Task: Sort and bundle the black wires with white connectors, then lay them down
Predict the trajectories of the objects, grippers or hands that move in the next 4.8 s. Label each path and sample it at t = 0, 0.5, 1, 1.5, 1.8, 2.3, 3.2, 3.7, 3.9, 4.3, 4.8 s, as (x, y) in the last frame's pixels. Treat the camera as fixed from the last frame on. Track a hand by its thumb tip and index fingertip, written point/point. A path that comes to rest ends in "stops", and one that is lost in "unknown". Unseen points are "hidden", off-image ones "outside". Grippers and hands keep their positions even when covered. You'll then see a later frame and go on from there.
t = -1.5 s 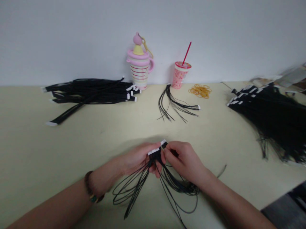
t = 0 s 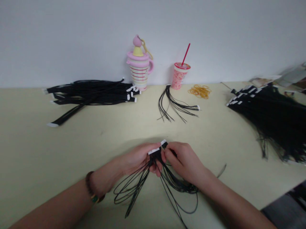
left hand: (161, 143)/(165, 161) (160, 143)/(164, 159) (160, 143)/(164, 160) (159, 142)/(164, 158) (160, 142)/(164, 160) (162, 143)/(164, 162) (159, 141)/(165, 155) (162, 145)/(164, 150) (161, 145)/(164, 150) (160, 143)/(162, 157) (160, 142)/(163, 160)

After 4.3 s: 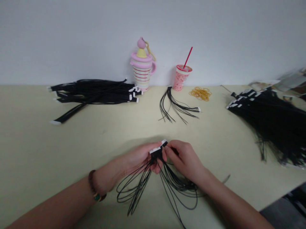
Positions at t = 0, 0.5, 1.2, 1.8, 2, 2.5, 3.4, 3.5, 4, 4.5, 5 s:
black wire harness with white connectors: (156, 155) (158, 156) (156, 155) (155, 155) (156, 156) (157, 156) (150, 139) (151, 139) (154, 140) (153, 141) (151, 143)
left hand: (161, 143)/(164, 157) (162, 142)/(165, 159) (160, 141)/(164, 156) (160, 142)/(164, 158) (160, 143)/(164, 160) (161, 142)/(164, 160) (151, 127)/(158, 136) (151, 128)/(159, 137) (154, 131)/(161, 138) (155, 132)/(161, 139) (154, 134)/(160, 145)
right hand: (166, 149)/(168, 159) (166, 148)/(168, 159) (167, 148)/(168, 157) (168, 148)/(168, 157) (167, 149)/(167, 159) (166, 148)/(167, 158) (167, 151)/(166, 153) (163, 152)/(161, 153) (164, 151)/(160, 151) (170, 148)/(165, 147) (238, 121)/(233, 123)

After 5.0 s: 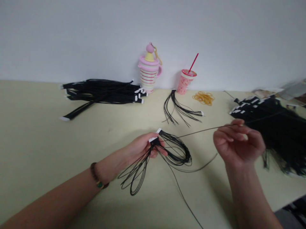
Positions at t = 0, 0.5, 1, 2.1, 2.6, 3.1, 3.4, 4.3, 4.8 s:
black wire harness with white connectors: (155, 143) (155, 147) (154, 147) (155, 148) (158, 158) (158, 145) (159, 143) (157, 141) (157, 144)
left hand: (158, 135)/(163, 146) (158, 139)/(163, 150) (160, 139)/(162, 151) (159, 140)/(162, 153) (165, 151)/(165, 166) (161, 135)/(166, 145) (160, 133)/(166, 141) (158, 132)/(165, 140) (160, 135)/(164, 144)
right hand: (241, 126)/(236, 128) (188, 142)/(189, 148) (175, 153)/(176, 161) (171, 152)/(173, 162) (168, 154)/(168, 163) (188, 136)/(186, 132) (168, 157)/(166, 158) (171, 155)/(173, 165) (252, 122)/(252, 124)

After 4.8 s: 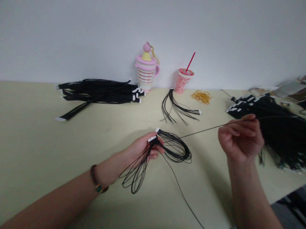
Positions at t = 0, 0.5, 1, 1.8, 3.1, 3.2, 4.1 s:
black wire harness with white connectors: (154, 142) (154, 146) (154, 147) (156, 153) (158, 153) stops
left hand: (158, 133)/(162, 143) (157, 135)/(161, 149) (158, 136)/(160, 151) (163, 139)/(164, 158) (165, 141)/(166, 153) stops
right hand: (247, 119)/(246, 120) (174, 148)/(175, 154) (171, 152)/(171, 158) (167, 153)/(167, 159) stops

